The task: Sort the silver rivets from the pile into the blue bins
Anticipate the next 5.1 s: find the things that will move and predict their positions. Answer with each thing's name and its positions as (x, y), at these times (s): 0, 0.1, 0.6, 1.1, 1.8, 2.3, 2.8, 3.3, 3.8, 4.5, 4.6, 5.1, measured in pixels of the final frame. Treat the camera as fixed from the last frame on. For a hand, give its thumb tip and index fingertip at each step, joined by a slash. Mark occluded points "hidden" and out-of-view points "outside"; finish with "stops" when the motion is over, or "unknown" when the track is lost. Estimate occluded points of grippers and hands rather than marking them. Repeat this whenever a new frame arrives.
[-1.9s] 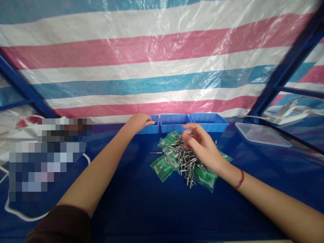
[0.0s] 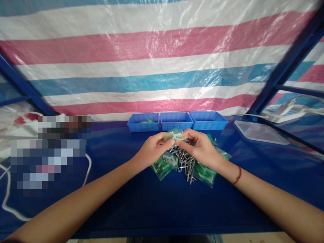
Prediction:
small green plastic bag: (176, 136) (175, 136) (174, 139) (150, 113) (147, 121) hidden hidden hidden hidden hidden hidden hidden
small green plastic bag: (175, 133) (175, 133) (175, 133) (175, 133) (175, 133) (175, 133) (167, 126) (174, 134) (178, 134) (139, 116) (139, 118) hidden
left hand: (174, 141)/(175, 136) (173, 141)/(174, 140) (166, 140)/(178, 135) (147, 114)/(145, 105) (143, 117)/(140, 122) (171, 134)/(168, 134) (165, 128)/(162, 129) (180, 137)/(179, 136) (171, 135)/(181, 130) (138, 116)/(136, 111) (140, 118)/(138, 114) (158, 132)/(160, 131)
right hand: (177, 141)/(182, 144) (176, 143)/(183, 144) (181, 133)/(180, 132) (180, 140)/(180, 141) (179, 146)/(179, 148) (180, 147)/(178, 148) (181, 140)/(180, 142) (179, 138)/(182, 140) (184, 130)/(186, 133) (180, 137)/(179, 133) (179, 138)/(178, 134) (170, 162)/(167, 156)

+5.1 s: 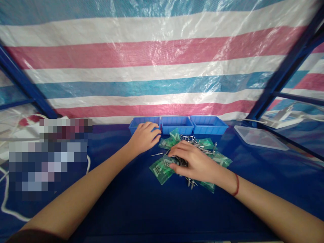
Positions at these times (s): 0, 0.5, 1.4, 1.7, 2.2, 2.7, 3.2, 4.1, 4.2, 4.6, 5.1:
small green plastic bag: (169, 162) (168, 156) (179, 138) (179, 143) (175, 139) (165, 129) (153, 123) hidden hidden hidden hidden
left hand: (159, 136)/(161, 135) (172, 146)/(172, 150) (175, 136)/(175, 141) (179, 135)/(179, 138) (178, 141)/(177, 139) (165, 130)/(166, 129) (151, 124)/(151, 119) (174, 137)/(170, 139) (178, 139)/(175, 136) (174, 136)/(174, 137) (181, 148)/(183, 138)
right hand: (171, 166)/(168, 160) (170, 163)/(167, 164) (179, 143)/(181, 145) (185, 144)/(178, 145) (181, 140)/(179, 143) (180, 146)/(181, 144) (181, 150)/(184, 151) (182, 138)/(182, 142) (181, 141)/(183, 143) (186, 131)/(182, 139) (184, 137)/(184, 136)

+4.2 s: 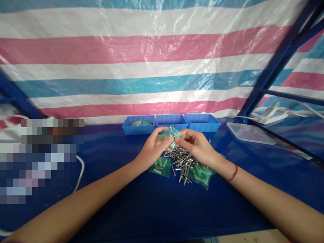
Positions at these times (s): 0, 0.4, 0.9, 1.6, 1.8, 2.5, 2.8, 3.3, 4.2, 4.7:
small green plastic bag: (171, 138) (167, 137) (172, 136) (136, 116) hidden hidden hidden hidden hidden hidden
small green plastic bag: (163, 142) (163, 142) (163, 142) (163, 142) (163, 142) (165, 140) (159, 132) (174, 141) (155, 118) hidden
left hand: (172, 138)/(169, 134) (169, 135)/(169, 135) (176, 147)/(178, 136) (135, 117)/(138, 113) (142, 125)/(142, 125) (161, 141)/(159, 136) (159, 133)/(160, 130) (170, 142)/(178, 146) (153, 119)/(154, 116) (155, 132)/(152, 122)
right hand: (175, 140)/(177, 142) (180, 129)/(177, 138) (178, 135)/(178, 135) (176, 142)/(175, 132) (175, 145)/(172, 145) (174, 153)/(173, 157) (174, 145)/(175, 152) (176, 135)/(176, 142) (181, 134)/(178, 141) (176, 141)/(179, 154)

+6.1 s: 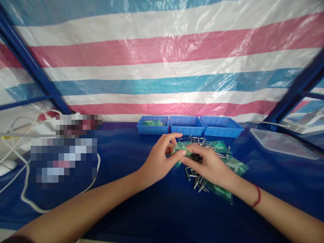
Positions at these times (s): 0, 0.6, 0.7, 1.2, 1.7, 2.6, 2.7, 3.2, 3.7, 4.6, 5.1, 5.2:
small green plastic bag: (182, 150) (184, 154) (184, 152) (178, 142) hidden hidden hidden hidden hidden hidden hidden hidden
small green plastic bag: (191, 144) (191, 144) (191, 144) (191, 144) (191, 144) (193, 142) (197, 137) (196, 138) (187, 133) (154, 118) (162, 123) (162, 123)
left hand: (182, 151)/(181, 135) (180, 155)/(189, 155) (179, 157)/(191, 155) (176, 140)/(177, 140) (171, 132)/(168, 121) (187, 143)/(188, 143) (188, 137)/(189, 139) (180, 121)/(192, 137) (188, 135)/(191, 133) (157, 118)/(156, 115) (162, 126)/(161, 124) (165, 127)/(164, 121)
right hand: (181, 158)/(183, 160) (188, 147)/(181, 146) (189, 146)/(184, 143) (188, 147)/(189, 146) (192, 145)/(191, 141) (199, 138)/(198, 138) (196, 140)/(196, 135) (203, 139)/(199, 140) (204, 132)/(195, 132) (196, 140)/(196, 134) (197, 138)/(196, 134) (201, 134)/(199, 134)

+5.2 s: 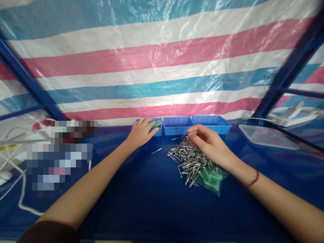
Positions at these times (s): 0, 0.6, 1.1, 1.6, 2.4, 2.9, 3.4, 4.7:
small green plastic bag: (211, 180) (211, 176) (186, 161) (198, 157) (181, 145) (186, 152) (143, 118) (145, 125)
small green plastic bag: hidden hidden hidden (181, 168) (181, 168) (181, 168) (181, 168) (182, 152)
small green plastic bag: hidden (208, 144) hidden hidden hidden (187, 141) stops
pile of silver rivets: (189, 159) (191, 159) (177, 153) (178, 151) (171, 152) stops
left hand: (158, 129)/(157, 123) (181, 181)/(177, 142) (182, 174)/(179, 142) (177, 157)/(179, 147) (180, 154)/(176, 135) (170, 142)/(180, 141) (143, 119)/(142, 117) (182, 156)/(183, 153)
right hand: (188, 133)/(187, 133) (214, 189)/(202, 147) (184, 176)/(175, 148) (197, 170)/(186, 148) (190, 152)/(191, 156) (195, 155)/(190, 152) (193, 153)/(189, 141) (188, 148)/(184, 149)

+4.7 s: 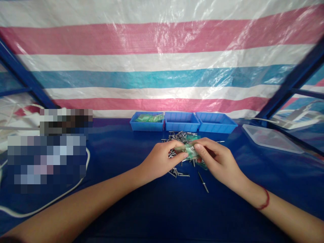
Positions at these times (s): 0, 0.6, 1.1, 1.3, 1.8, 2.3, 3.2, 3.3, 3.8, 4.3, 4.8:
small green plastic bag: (188, 151) (195, 155) (195, 152) (193, 149) (140, 119) hidden hidden hidden hidden hidden hidden
small green plastic bag: (212, 159) (212, 159) (212, 159) (212, 159) (212, 159) (212, 159) (208, 153) (203, 152) (190, 151) (195, 153) (189, 153)
left hand: (187, 155)/(188, 152) (187, 151)/(189, 149) (188, 156)/(189, 154) (184, 150)/(185, 149) (145, 121)/(143, 119) (167, 124)/(163, 119) (186, 169)/(187, 154) (185, 168)/(187, 154) (188, 158)/(187, 145) (180, 145)/(185, 149) (188, 152)/(180, 157)
right hand: (195, 148)/(190, 148) (208, 157)/(196, 156) (194, 158)/(193, 164) (195, 157)/(189, 156) (191, 157)/(187, 142) (197, 151)/(193, 138) (207, 156)/(201, 149) (205, 153)/(202, 146) (197, 151)/(200, 150) (201, 162)/(198, 159) (197, 164)/(198, 142)

